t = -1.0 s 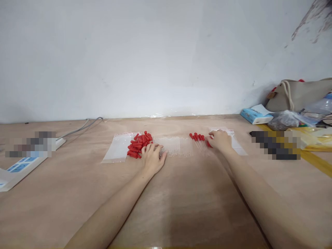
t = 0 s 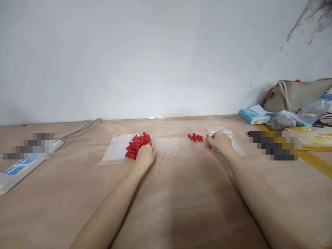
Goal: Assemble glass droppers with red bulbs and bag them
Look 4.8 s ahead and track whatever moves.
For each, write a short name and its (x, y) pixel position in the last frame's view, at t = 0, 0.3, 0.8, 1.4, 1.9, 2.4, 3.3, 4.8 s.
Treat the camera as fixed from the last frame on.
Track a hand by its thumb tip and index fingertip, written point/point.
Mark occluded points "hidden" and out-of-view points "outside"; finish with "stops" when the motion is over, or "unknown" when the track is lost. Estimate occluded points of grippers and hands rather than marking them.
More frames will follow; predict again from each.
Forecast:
red rubber bulb: hidden (211, 137) (207, 131) (181, 157) (180, 157) (180, 158) (179, 162) (207, 129)
clear glass dropper tube: hidden (154, 147) (169, 165) (170, 159) (171, 157) (173, 159) (172, 162) (207, 143)
left hand: (152, 149)/(151, 153) (153, 145)/(152, 149) (161, 166)/(158, 168) (167, 160)/(166, 162) (167, 159)/(169, 158) (168, 162)/(172, 161) (167, 163)/(172, 163) (165, 156)/(166, 154)
right hand: (210, 139)/(211, 144) (210, 139)/(210, 138) (206, 132)/(203, 128) (182, 159)/(179, 157) (180, 160)/(175, 157) (179, 160)/(176, 158) (180, 164)/(176, 164) (204, 130)/(204, 127)

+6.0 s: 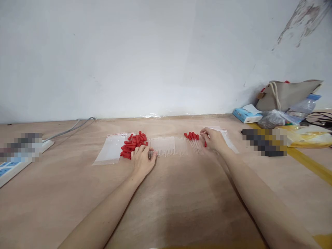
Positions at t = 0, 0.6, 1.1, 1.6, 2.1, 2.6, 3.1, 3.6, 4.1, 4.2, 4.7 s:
red rubber bulb: (204, 133) (178, 151) (176, 151) (178, 152) (176, 156) (176, 158) (176, 160) (179, 150) (205, 130) (202, 132) (197, 135)
clear glass dropper tube: hidden hidden (153, 143) (165, 153) (167, 156) (168, 158) (169, 159) (169, 155) (204, 143) (201, 143) (200, 145)
left hand: (155, 152)/(152, 151) (151, 144)/(148, 146) (151, 144)/(148, 147) (160, 158)/(164, 154) (160, 159)/(167, 156) (159, 159)/(168, 157) (162, 161)/(171, 159) (167, 160)/(169, 152) (155, 151)/(155, 150) stops
right hand: (202, 134)/(200, 134) (177, 154)/(176, 151) (175, 155)/(173, 149) (176, 155)/(175, 154) (175, 158)/(171, 156) (176, 160)/(172, 160) (174, 162)/(171, 161) (175, 153)/(176, 146) (200, 129)/(202, 130) (198, 130)/(200, 131) (205, 135)/(207, 136)

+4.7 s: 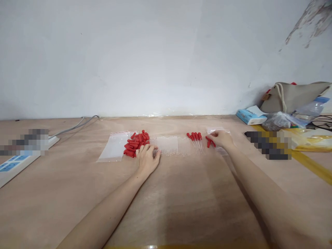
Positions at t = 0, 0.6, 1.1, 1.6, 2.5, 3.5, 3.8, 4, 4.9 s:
red rubber bulb: (209, 138) (196, 138) (182, 151) (183, 151) (178, 157) (177, 164) (177, 165) (176, 165) (195, 136)
clear glass dropper tube: hidden hidden hidden (158, 145) (169, 157) (169, 164) (170, 165) (169, 165) (185, 142)
left hand: (160, 150)/(158, 150) (159, 149)/(156, 147) (156, 141)/(151, 143) (156, 141)/(152, 143) (161, 161)/(168, 157) (162, 165)/(169, 163) (163, 166)/(169, 164) (164, 166)/(170, 164) (155, 151)/(156, 148)
right hand: (208, 135)/(210, 137) (194, 139)/(194, 140) (183, 152)/(183, 153) (183, 152)/(183, 153) (178, 159)/(174, 158) (177, 166)/(174, 166) (176, 167)/(174, 166) (174, 167)/(173, 166) (197, 130)/(196, 130)

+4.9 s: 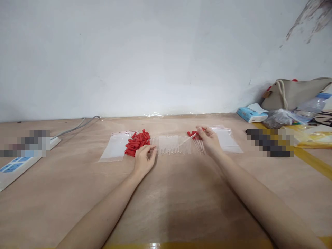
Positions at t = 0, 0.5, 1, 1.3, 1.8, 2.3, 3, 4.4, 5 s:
clear glass dropper tube: (186, 140) (201, 141) (204, 144) stops
red rubber bulb: hidden hidden (214, 136) (213, 136) (215, 128) (180, 141) (176, 152) (175, 159) (181, 144)
clear glass dropper tube: hidden hidden hidden hidden (162, 144) (168, 148) (167, 153) (169, 159) (172, 150)
left hand: (156, 150)/(157, 147) (155, 150)/(156, 150) (157, 150)/(153, 154) (157, 147)/(155, 148) (160, 141)/(156, 143) (162, 148)/(162, 149) (161, 156)/(165, 153) (161, 160)/(170, 158) (167, 159)/(169, 150)
right hand: (198, 129)/(197, 128) (194, 130)/(197, 129) (209, 138)/(212, 139) (209, 138)/(211, 139) (211, 129)/(210, 130) (180, 143)/(184, 142) (175, 155)/(171, 153) (174, 160)/(171, 160) (176, 146)/(177, 137)

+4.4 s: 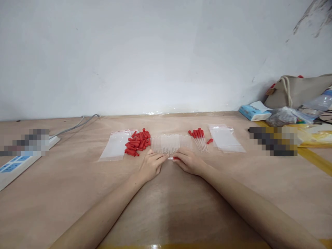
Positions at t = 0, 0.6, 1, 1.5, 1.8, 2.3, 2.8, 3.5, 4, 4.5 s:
red rubber bulb: (176, 158) (182, 143) (208, 124) (202, 132) stops
clear glass dropper tube: (170, 158) (173, 149) (205, 138) (205, 143) stops
red rubber bulb: (210, 141) (210, 141) (210, 141) (210, 141) (208, 142) (209, 129) (180, 148) (180, 149) (178, 152) (178, 155)
clear glass dropper tube: hidden hidden hidden hidden hidden hidden (163, 141) (170, 151) (170, 153) (170, 155)
left hand: (162, 159)/(170, 157) (168, 158)/(170, 149) (164, 154)/(163, 146) (163, 154)/(162, 146) (163, 154)/(162, 147) (161, 145)/(158, 144) (163, 141)/(160, 143) (164, 154)/(167, 153) (164, 156)/(169, 154) (164, 158)/(171, 156)
right hand: (175, 160)/(172, 160) (177, 146)/(178, 137) (204, 126)/(205, 124) (202, 129)/(203, 127) (210, 140)/(206, 139) (206, 131)/(205, 131) (180, 149)/(177, 145) (179, 152)/(177, 150) (177, 155)/(174, 153) (178, 157)/(174, 156)

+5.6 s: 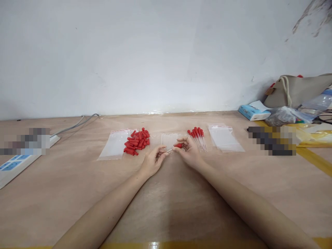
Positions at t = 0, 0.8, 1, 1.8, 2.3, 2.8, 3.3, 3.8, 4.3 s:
red rubber bulb: (178, 146) (209, 130) (209, 129) (208, 133) stops
clear glass dropper tube: (169, 151) (210, 140) (211, 140) (212, 142) stops
red rubber bulb: hidden hidden hidden hidden (132, 137) (155, 140) (164, 154) (163, 159) (165, 163)
clear glass dropper tube: hidden hidden hidden (188, 143) (189, 138) (184, 144) (175, 154) (172, 159) (174, 162)
left hand: (166, 154)/(166, 147) (161, 151)/(162, 146) (161, 151)/(162, 146) (142, 139)/(136, 137) (136, 136)/(134, 139) (157, 147)/(156, 144) (164, 157)/(167, 152) (165, 159)/(168, 159) (168, 163)/(170, 165)
right hand: (174, 148)/(175, 141) (204, 128)/(206, 131) (205, 128)/(206, 130) (191, 142)/(194, 145) (190, 136)/(192, 143) (188, 150)/(183, 146) (180, 156)/(176, 156) (177, 162)/(172, 161) (179, 162)/(175, 162)

